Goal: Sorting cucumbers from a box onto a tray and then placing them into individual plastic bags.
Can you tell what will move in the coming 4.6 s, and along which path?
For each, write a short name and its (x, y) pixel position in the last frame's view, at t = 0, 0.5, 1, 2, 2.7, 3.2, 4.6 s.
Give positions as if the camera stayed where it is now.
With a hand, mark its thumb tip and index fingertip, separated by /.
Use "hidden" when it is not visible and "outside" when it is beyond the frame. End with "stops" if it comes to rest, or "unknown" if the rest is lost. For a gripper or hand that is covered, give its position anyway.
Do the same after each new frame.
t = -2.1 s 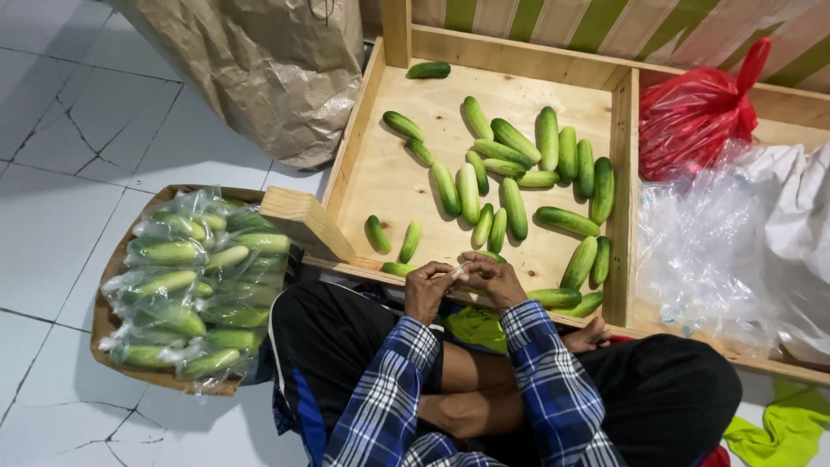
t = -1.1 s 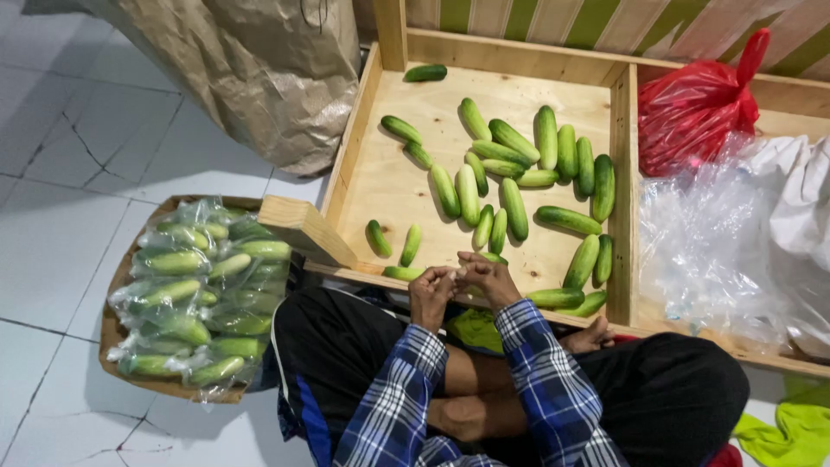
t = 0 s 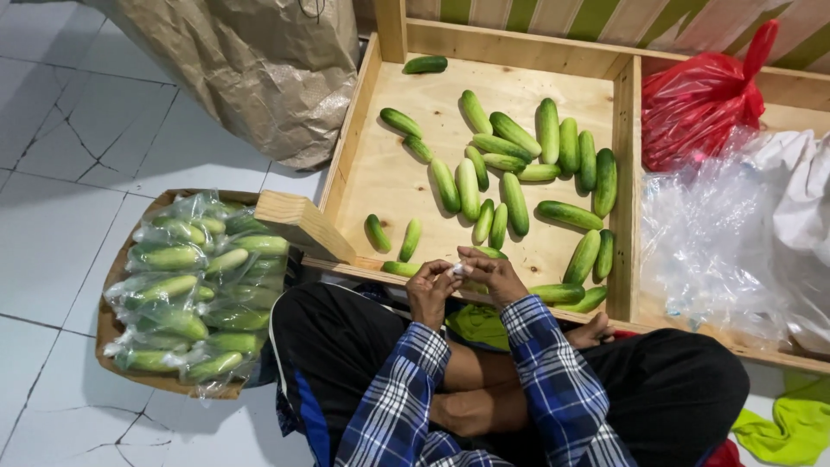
cucumber in a knotted clear bag: (466, 279) (465, 278) (464, 281) (353, 301) (223, 343) (221, 337) (231, 336)
left hand: (455, 272)/(452, 266) (454, 271)/(453, 271) (453, 274)/(455, 273) (288, 307)/(292, 307) (180, 340)/(182, 342) (181, 338)/(177, 338) (260, 313)/(263, 304)
right hand: (457, 273)/(454, 268) (459, 270)/(457, 262) (457, 265)/(458, 259) (375, 319)/(376, 280) (241, 358)/(249, 336) (244, 359)/(244, 326) (303, 370)/(281, 342)

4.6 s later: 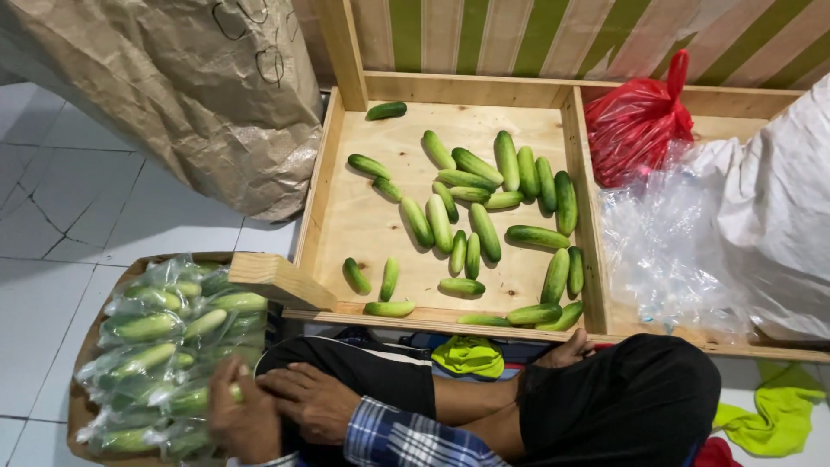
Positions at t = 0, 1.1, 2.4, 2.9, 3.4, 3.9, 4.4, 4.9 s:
green cucumber: (458, 253) (460, 246) (452, 280) (445, 273) (431, 293) (459, 323) (458, 337) (461, 342)
neon yellow-green wiping cloth: (468, 357) (468, 357) (468, 357) (454, 353) (490, 346) (463, 359) (463, 380) (468, 384)
short cucumber with a dark tip: (462, 287) hidden (494, 288) (468, 291) stops
left hand: (238, 366)/(241, 356) (470, 270)/(471, 255) (487, 290)/(486, 278) (450, 279)/(441, 266) (425, 286)/(419, 262) (442, 326)/(454, 305) (437, 334)/(453, 309) (446, 344)/(460, 317)
right hand: (288, 419)/(263, 393) (471, 270)/(480, 254) (493, 297)/(500, 280) (465, 357)/(462, 347) (497, 355)/(501, 336) (479, 390)/(473, 366) (469, 454)/(462, 399) (476, 436)/(473, 402)

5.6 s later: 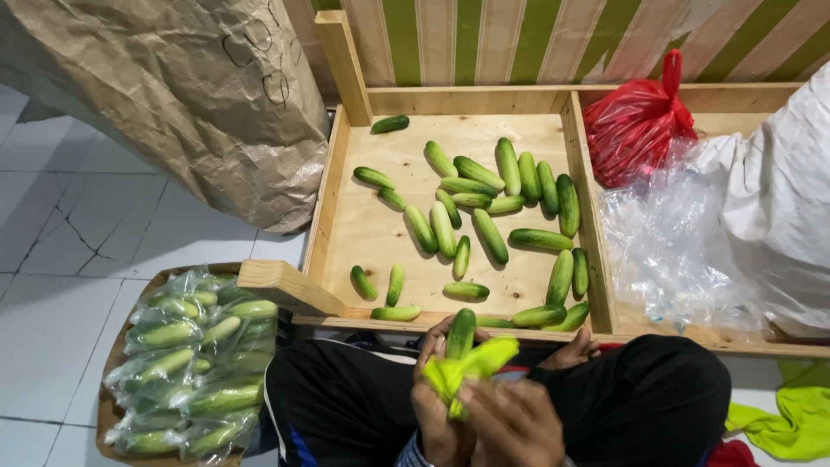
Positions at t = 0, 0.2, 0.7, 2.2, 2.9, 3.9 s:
green cucumber: (459, 341) (468, 365) (472, 369) (468, 361) (447, 340) (523, 306)
neon yellow-green wiping cloth: (467, 367) (482, 314) (486, 312) (485, 336) (460, 348) (445, 354)
left hand: (439, 343)/(460, 323) (452, 340)/(464, 324) (461, 340)/(466, 333) (456, 331)/(473, 318) (431, 320)/(446, 307) (527, 286)/(528, 281)
right hand: (476, 421)/(465, 390) (514, 348)/(499, 322) (504, 356)/(493, 332) (499, 361)/(497, 334) (479, 371)/(471, 352) (567, 295)/(566, 286)

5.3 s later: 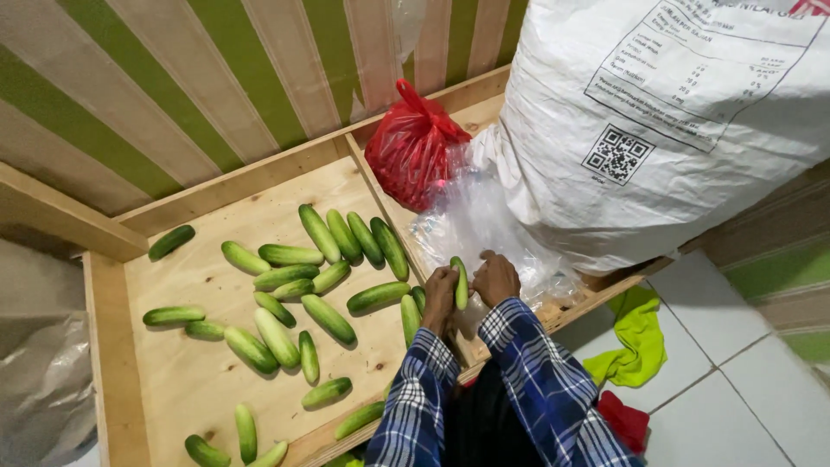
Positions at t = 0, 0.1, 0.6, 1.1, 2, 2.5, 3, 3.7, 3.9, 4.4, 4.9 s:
green cucumber: (459, 283) (460, 284) (419, 310) (350, 406) (307, 438) (342, 419) (340, 454) outside (351, 447) (362, 443) (346, 462)
small clear plastic bag: (477, 276) (476, 277) (446, 320) (355, 359) (279, 406) (287, 441) (274, 466) outside outside outside outside
left hand: (464, 266)/(463, 267) (464, 266)/(462, 267) (423, 286)/(430, 289) (342, 378)/(360, 368) (280, 439)/(284, 407) outside/(223, 447) outside/(261, 445) outside outside outside outside
right hand: (478, 278)/(487, 256) (476, 276)/(472, 267) (444, 290)/(453, 297) (389, 353)/(385, 359) (318, 449)/(312, 423) (332, 443)/(331, 420) (312, 466)/(306, 433) outside outside/(328, 462) outside/(340, 454) outside/(324, 457)

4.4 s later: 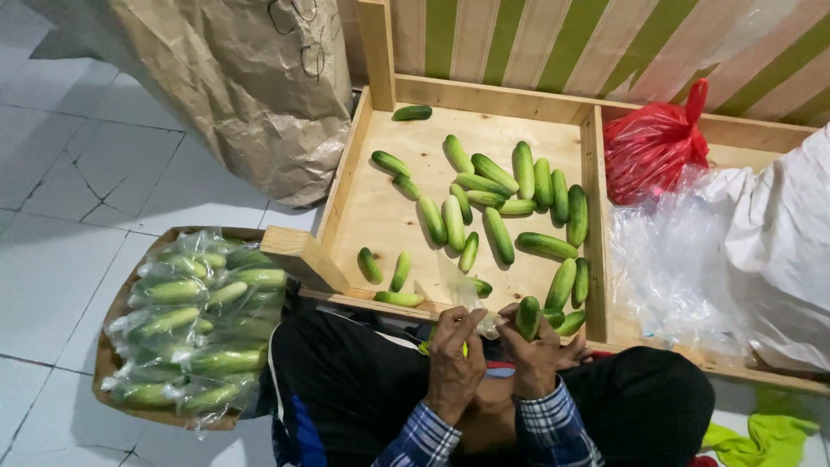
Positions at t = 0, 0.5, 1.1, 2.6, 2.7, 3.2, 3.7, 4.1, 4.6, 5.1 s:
green cucumber: (528, 319) (529, 316) (501, 310) (493, 311) (496, 311) (506, 315) (505, 310) (497, 314) (501, 332) (496, 334)
small clear plastic bag: (472, 304) (484, 313) (485, 320) (497, 299) (499, 299) (502, 304) (501, 301) (494, 306) (501, 323) (496, 326)
left hand: (469, 328)/(486, 312) (463, 315)/(467, 307) (473, 302)/(476, 294) (483, 278)/(477, 274) (479, 278)/(476, 274) (493, 290)/(491, 279) (502, 291)/(493, 287) (503, 292)/(498, 290) (501, 308)/(507, 304) (501, 320)/(496, 313)
right hand: (498, 322)/(505, 316) (510, 315)/(512, 304) (492, 319)/(499, 294) (534, 294)/(535, 281) (531, 296)/(535, 283) (526, 296)/(531, 285) (514, 289)/(521, 283) (503, 304)/(515, 280) (520, 308)/(530, 299) (515, 323)/(511, 319)

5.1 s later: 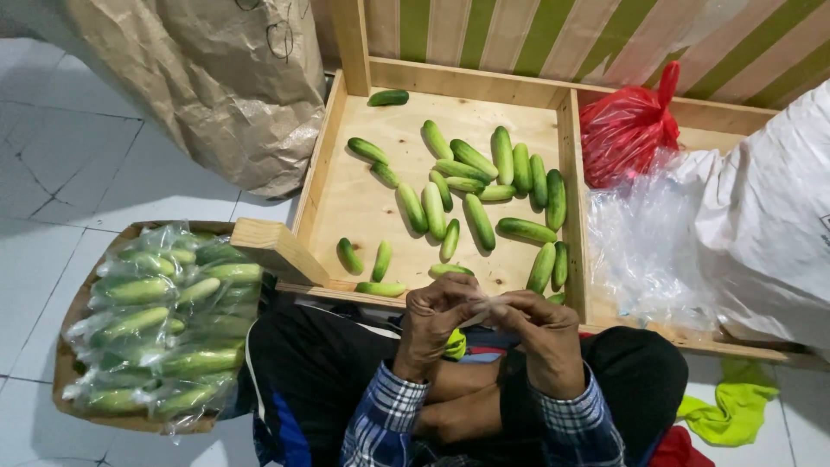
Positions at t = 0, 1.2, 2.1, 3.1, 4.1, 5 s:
green cucumber: (479, 319) (465, 343) (464, 345) (454, 336) (452, 326) (436, 306)
small clear plastic bag: (479, 311) (477, 331) (483, 319) (448, 288) (442, 287) (433, 293)
left hand: (483, 305)/(478, 298) (475, 312)/(486, 309) (480, 310)/(482, 313) (443, 303)/(468, 310) (450, 313)/(452, 310) (425, 285)/(427, 281)
right hand: (497, 308)/(493, 303) (494, 322)/(496, 315) (487, 322)/(488, 300) (471, 321)/(462, 307) (453, 323)/(448, 321) (435, 281)/(434, 277)

